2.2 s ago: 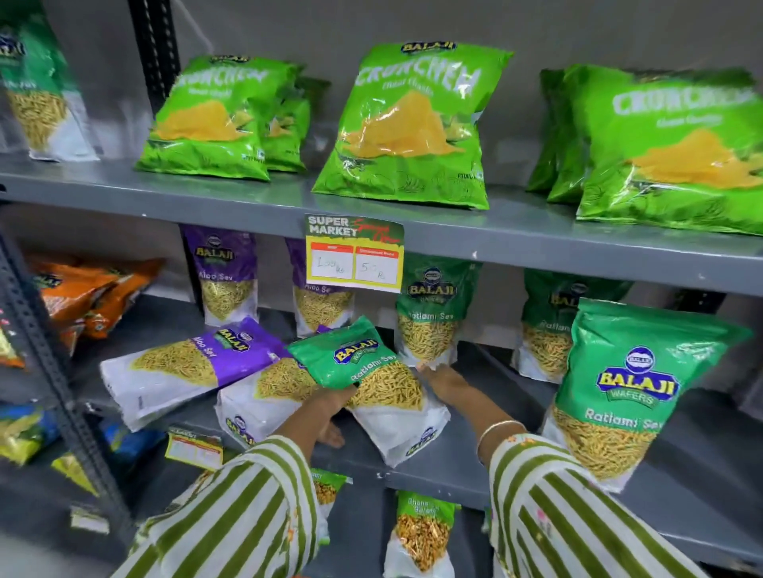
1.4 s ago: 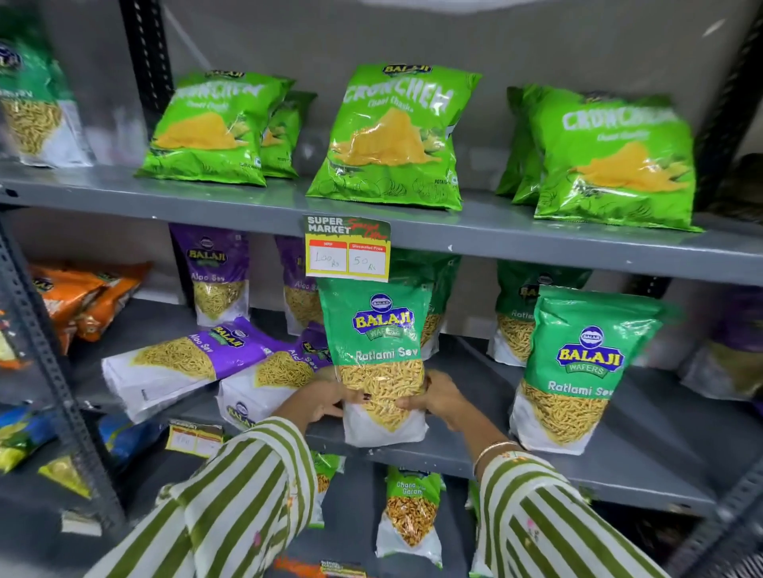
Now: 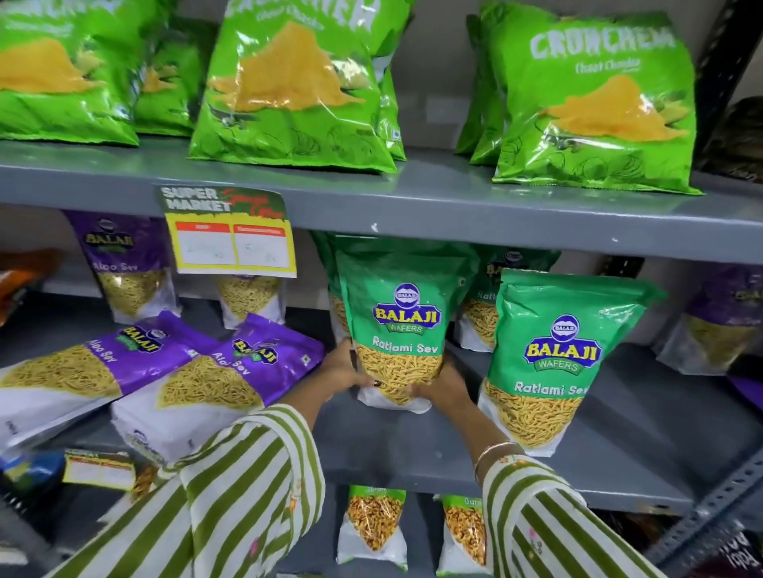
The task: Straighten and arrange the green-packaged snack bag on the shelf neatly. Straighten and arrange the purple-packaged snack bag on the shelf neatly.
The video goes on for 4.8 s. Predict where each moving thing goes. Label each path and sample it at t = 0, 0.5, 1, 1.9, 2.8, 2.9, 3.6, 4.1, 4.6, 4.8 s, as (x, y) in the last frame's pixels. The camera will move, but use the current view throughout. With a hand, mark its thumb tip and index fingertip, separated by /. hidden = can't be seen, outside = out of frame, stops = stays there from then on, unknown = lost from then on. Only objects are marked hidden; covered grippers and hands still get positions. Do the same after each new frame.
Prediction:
purple Aloo Sev snack bag: (217, 389) (241, 387) (233, 368) (256, 319) (249, 310) stops
purple Aloo Sev snack bag: (89, 375) (89, 375) (89, 375) (89, 375) (107, 377) (96, 377) (52, 357) (52, 318) (125, 310) (125, 309)
left hand: (368, 387)/(353, 349) (160, 368)/(161, 389) (156, 413)/(157, 404) (219, 378)/(212, 343) (65, 350)/(58, 351) (59, 358)/(50, 372) outside (22, 399)/(22, 361) (105, 378)/(102, 348) (110, 381)/(106, 347)
right hand: (398, 397)/(419, 370) (257, 393)/(278, 416) (188, 420)/(202, 415) (251, 380)/(279, 337) (130, 387)/(162, 408) (86, 382)/(115, 405) (31, 415)/(67, 388) (52, 381)/(90, 341) (93, 370)/(156, 334) (84, 378)/(148, 347)

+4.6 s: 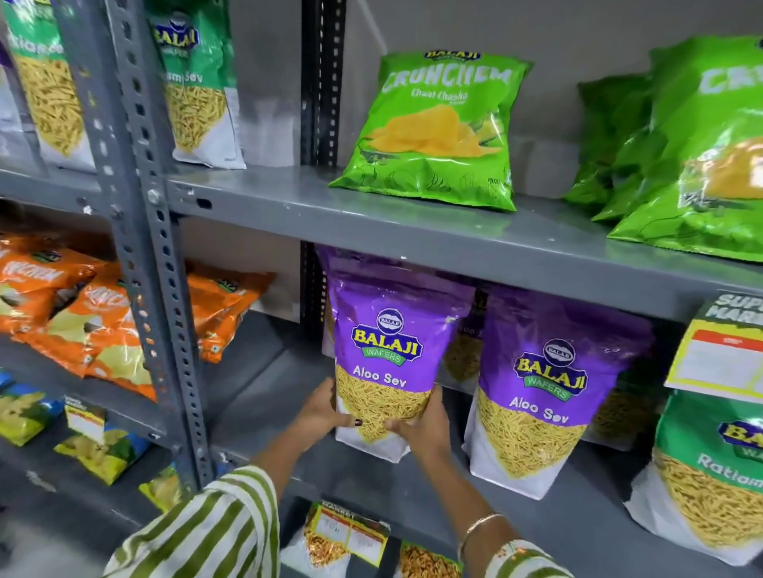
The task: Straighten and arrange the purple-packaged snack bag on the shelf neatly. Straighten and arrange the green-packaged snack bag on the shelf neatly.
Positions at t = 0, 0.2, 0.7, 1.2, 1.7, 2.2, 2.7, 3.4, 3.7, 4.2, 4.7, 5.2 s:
purple Aloo Sev snack bag: (544, 393) (544, 393) (544, 393) (544, 393) (544, 393) (544, 393) (536, 394) (455, 401) (450, 402) (451, 399) (437, 394) (433, 396)
purple Aloo Sev snack bag: (386, 360) (387, 359) (297, 350) (293, 349) (301, 348) (289, 348) stops
left hand: (361, 429)/(349, 392) (363, 432)/(351, 391) (287, 430)/(273, 383) (284, 426)/(272, 381) (279, 424)/(262, 382) (368, 451)/(344, 398) (510, 453)/(474, 408) (443, 475)/(405, 414) (434, 468)/(400, 418) (428, 482)/(400, 420) (408, 470)/(387, 424) (442, 470)/(400, 399)
right hand: (375, 426)/(411, 390) (372, 435)/(399, 401) (317, 291)/(363, 286) (301, 257)/(350, 269) (301, 423)/(324, 391) (451, 440)/(519, 451) (522, 456)/(542, 438) (466, 349)/(521, 336) (435, 305)/(447, 284) (476, 356)/(543, 344) (440, 472)/(459, 431) (511, 481)/(567, 456)

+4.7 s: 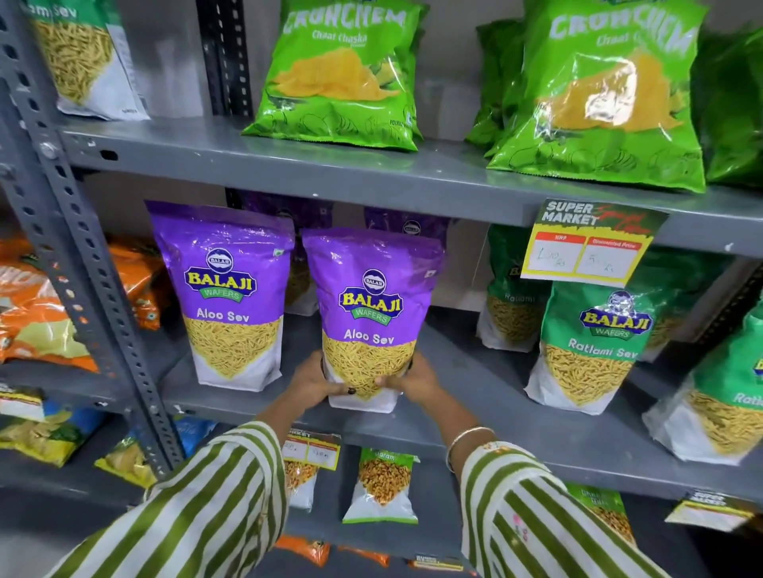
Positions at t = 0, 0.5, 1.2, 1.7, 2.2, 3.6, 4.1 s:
green Ratlami Sev snack bag: (596, 340) (596, 340) (592, 334) (546, 351) (553, 353) (559, 357) (559, 357)
left hand: (353, 390)/(331, 358) (378, 381)/(338, 330) (568, 392)/(542, 366) (527, 411)/(486, 378) (547, 414)/(494, 372) (350, 389)/(333, 395) (370, 385)/(338, 363)
right hand: (378, 385)/(394, 353) (435, 381)/(479, 357) (588, 393)/(599, 373) (561, 383)/(577, 359) (576, 258)/(569, 257) (401, 405)/(415, 373) (390, 383)/(411, 361)

